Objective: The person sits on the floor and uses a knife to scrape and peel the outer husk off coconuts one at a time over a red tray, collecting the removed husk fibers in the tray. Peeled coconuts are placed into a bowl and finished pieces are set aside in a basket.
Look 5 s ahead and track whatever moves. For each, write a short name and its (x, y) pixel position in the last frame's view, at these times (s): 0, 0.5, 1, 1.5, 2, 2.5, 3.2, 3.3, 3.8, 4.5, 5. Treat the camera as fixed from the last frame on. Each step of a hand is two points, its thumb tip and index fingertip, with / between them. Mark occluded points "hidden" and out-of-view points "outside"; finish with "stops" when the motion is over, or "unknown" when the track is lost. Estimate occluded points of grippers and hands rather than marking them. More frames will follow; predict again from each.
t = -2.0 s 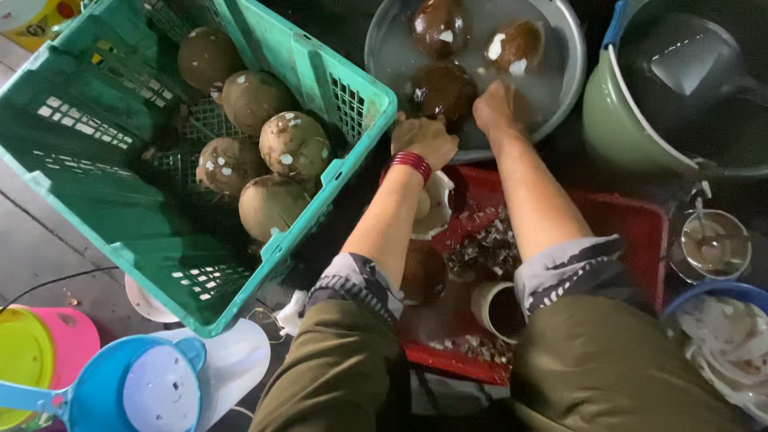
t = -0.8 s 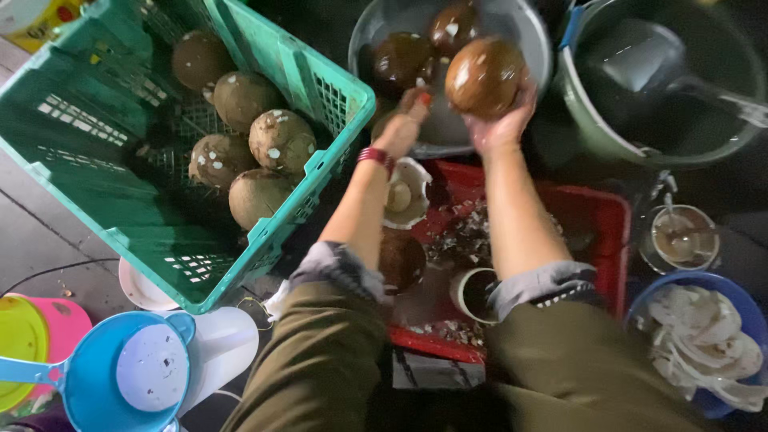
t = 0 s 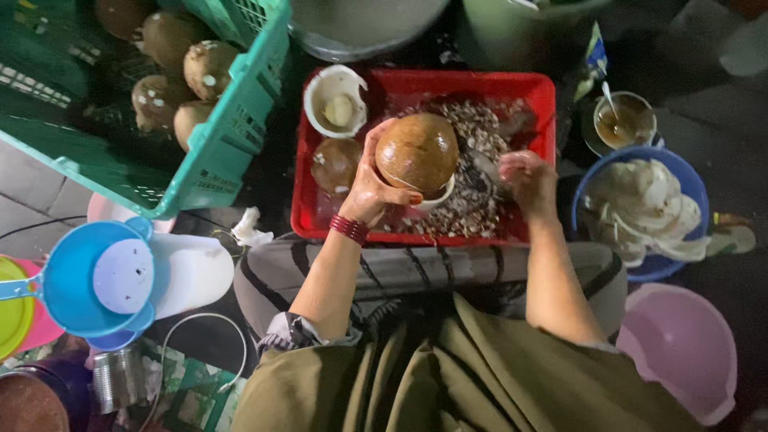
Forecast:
brown coconut being peeled: (416, 152) (448, 179) (447, 172) (447, 171) (446, 170) stops
small peeling knife: hidden hidden hidden hidden hidden hidden hidden hidden hidden (479, 116) (467, 141)
large dark-bladed knife: (478, 168) (495, 161) (456, 137) (455, 134) (470, 136) (471, 129) (507, 104) stops
left hand: (421, 200)/(396, 116) (450, 218)/(446, 148) (458, 207)/(428, 144) (457, 205)/(427, 142) (457, 207)/(425, 143) stops
right hand: (517, 152)/(506, 152) (524, 174)/(520, 171) (491, 179)/(488, 165) (485, 169)/(490, 156) (520, 163)/(521, 139) (520, 157)/(524, 142) (498, 178)/(504, 161) (492, 185)/(507, 159) (504, 180)/(506, 168) (488, 153)/(485, 142) (469, 155)/(476, 141)

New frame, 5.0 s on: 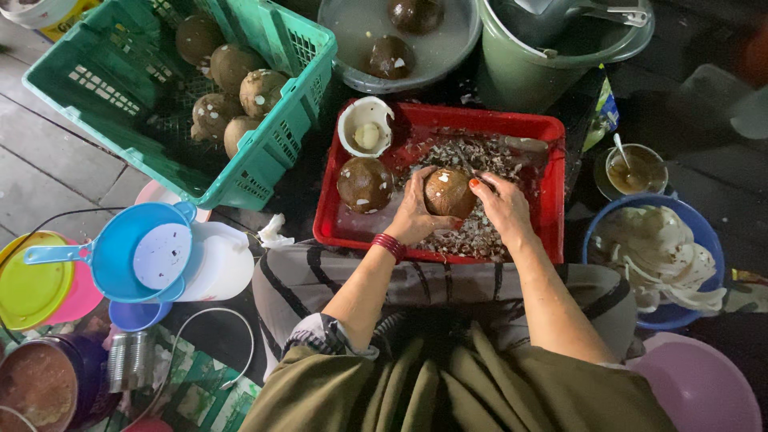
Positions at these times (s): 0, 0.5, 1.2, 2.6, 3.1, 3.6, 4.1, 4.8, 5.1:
brown coconut being peeled: (449, 193) (449, 194) (442, 192) (458, 208) (457, 199) (458, 201) (459, 200) (463, 207) (454, 200)
small peeling knife: (473, 172) (466, 168) (471, 174) (473, 182) (474, 177) (468, 175) (478, 170) (482, 193) (435, 202)
left hand: (458, 224)/(432, 167) (458, 225)/(433, 169) (454, 225)/(427, 162) (456, 240)/(450, 180) (466, 232)/(459, 175) (468, 225)/(460, 177) (464, 233)/(457, 176) (461, 238)/(459, 183) (470, 216)/(459, 171)
right hand: (474, 183)/(482, 173) (478, 178)/(473, 173) (472, 180)/(463, 175) (478, 197)/(468, 197) (477, 187)/(470, 182) (478, 188)/(475, 186) (472, 183)/(467, 180) (477, 190)/(468, 191) (468, 200)/(467, 195)

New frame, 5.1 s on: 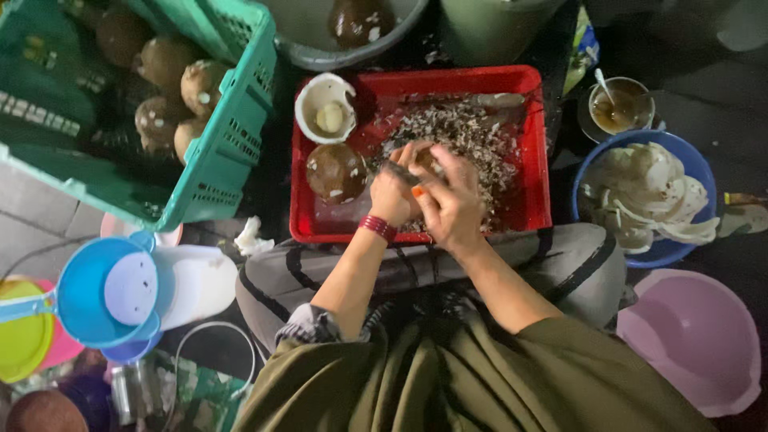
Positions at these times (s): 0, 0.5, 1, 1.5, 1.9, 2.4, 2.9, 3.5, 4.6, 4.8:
brown coconut being peeled: (422, 170) (432, 171) (433, 171) (423, 167) (429, 172) (441, 180) (437, 170) (440, 166) (440, 172) (432, 166)
small peeling knife: (402, 176) (453, 142) (451, 136) (413, 169) (437, 168) (462, 167) (457, 142) (447, 132) (461, 145) hidden
left hand: (441, 185)/(423, 138) (435, 206)/(423, 147) (444, 209)/(426, 145) (439, 179)/(420, 139) (441, 184)/(426, 140) (446, 205)/(438, 152) (444, 206)/(431, 144) (442, 195)/(429, 139) (443, 205)/(431, 147) (444, 194)/(433, 138)
right hand: (437, 168)/(436, 163) (447, 154)/(442, 161) (452, 154)/(445, 148) (433, 164)/(434, 152) (436, 165)/(436, 154) (452, 164)/(442, 165) (454, 156)/(449, 156) (450, 142)/(447, 134) (457, 151)/(448, 160) (446, 156)/(449, 154)

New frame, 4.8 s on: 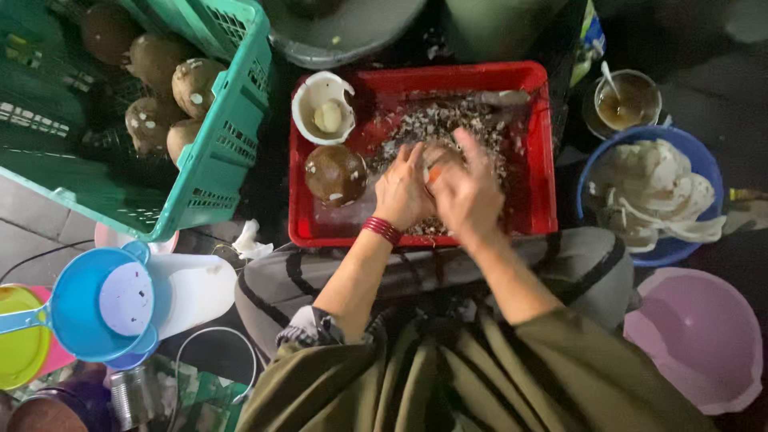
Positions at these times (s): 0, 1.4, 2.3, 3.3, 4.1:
right hand: (447, 161)/(450, 158) (450, 156)/(452, 154) (452, 167)/(449, 157) (464, 157)/(451, 166) (453, 162)/(450, 158)

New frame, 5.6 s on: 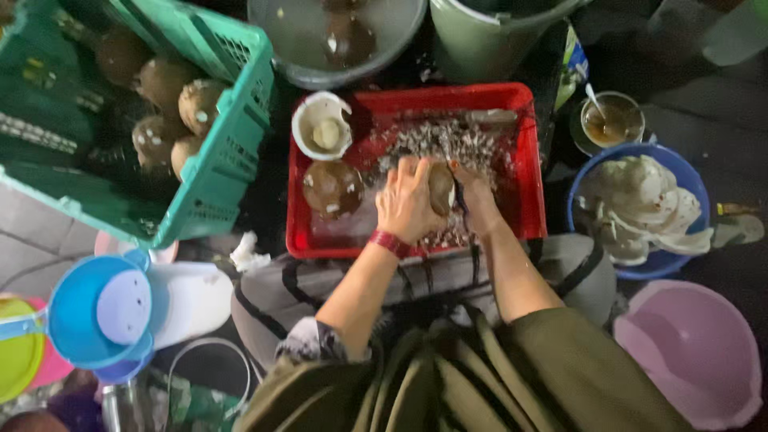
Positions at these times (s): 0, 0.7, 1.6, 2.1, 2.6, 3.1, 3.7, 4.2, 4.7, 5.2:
brown coconut being peeled: (434, 187) (427, 183) (423, 176) (432, 188) (429, 183) (428, 181) (431, 188) (431, 184) (434, 178) (425, 177)
small peeling knife: (456, 180) (437, 155) (433, 153) (454, 179) (446, 147) (446, 146) (446, 146) (447, 139) (458, 134) (418, 163)
left hand: (434, 220)/(431, 165) (440, 210)/(420, 157) (439, 206)/(421, 153) (436, 223)/(429, 163) (436, 221)/(422, 166) (444, 201)/(428, 150) (437, 224)/(432, 158) (434, 215)/(423, 159) (442, 206)/(434, 154) (441, 195)/(432, 158)
right hand: (450, 161)/(439, 173) (444, 164)/(441, 165) (445, 163)/(443, 158) (444, 171)/(433, 172) (448, 162)/(436, 158) (436, 172)/(442, 176) (446, 162)/(437, 167) (448, 163)/(437, 160) (453, 156)/(439, 156) (438, 165)/(441, 154)

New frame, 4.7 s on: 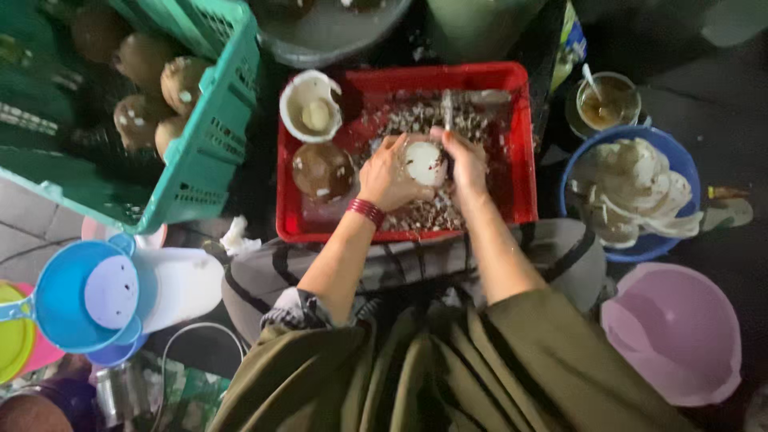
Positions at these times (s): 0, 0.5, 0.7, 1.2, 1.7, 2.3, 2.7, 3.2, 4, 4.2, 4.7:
small peeling knife: (448, 118) (407, 148) (439, 115) (448, 123) (446, 120) (451, 118) (439, 130) (431, 130) (455, 132) (460, 124) (428, 134)
left hand: (431, 192)/(423, 139) (430, 181)/(421, 142) (425, 196)/(421, 141) (437, 199)/(408, 140) (433, 191)/(424, 138) (428, 191)/(415, 140) (435, 193)/(420, 135) (428, 185)/(414, 143) (423, 190)/(428, 142) (435, 194)/(422, 138) (436, 188)/(413, 140)
right hand: (442, 141)/(429, 140) (427, 150)/(430, 139) (441, 144)/(423, 148) (454, 143)/(441, 138) (445, 135)/(436, 137) (452, 138)/(442, 134) (443, 142)/(437, 138) (433, 144)/(430, 140) (459, 143)/(451, 141) (454, 138)/(446, 141) (437, 146)/(440, 151)

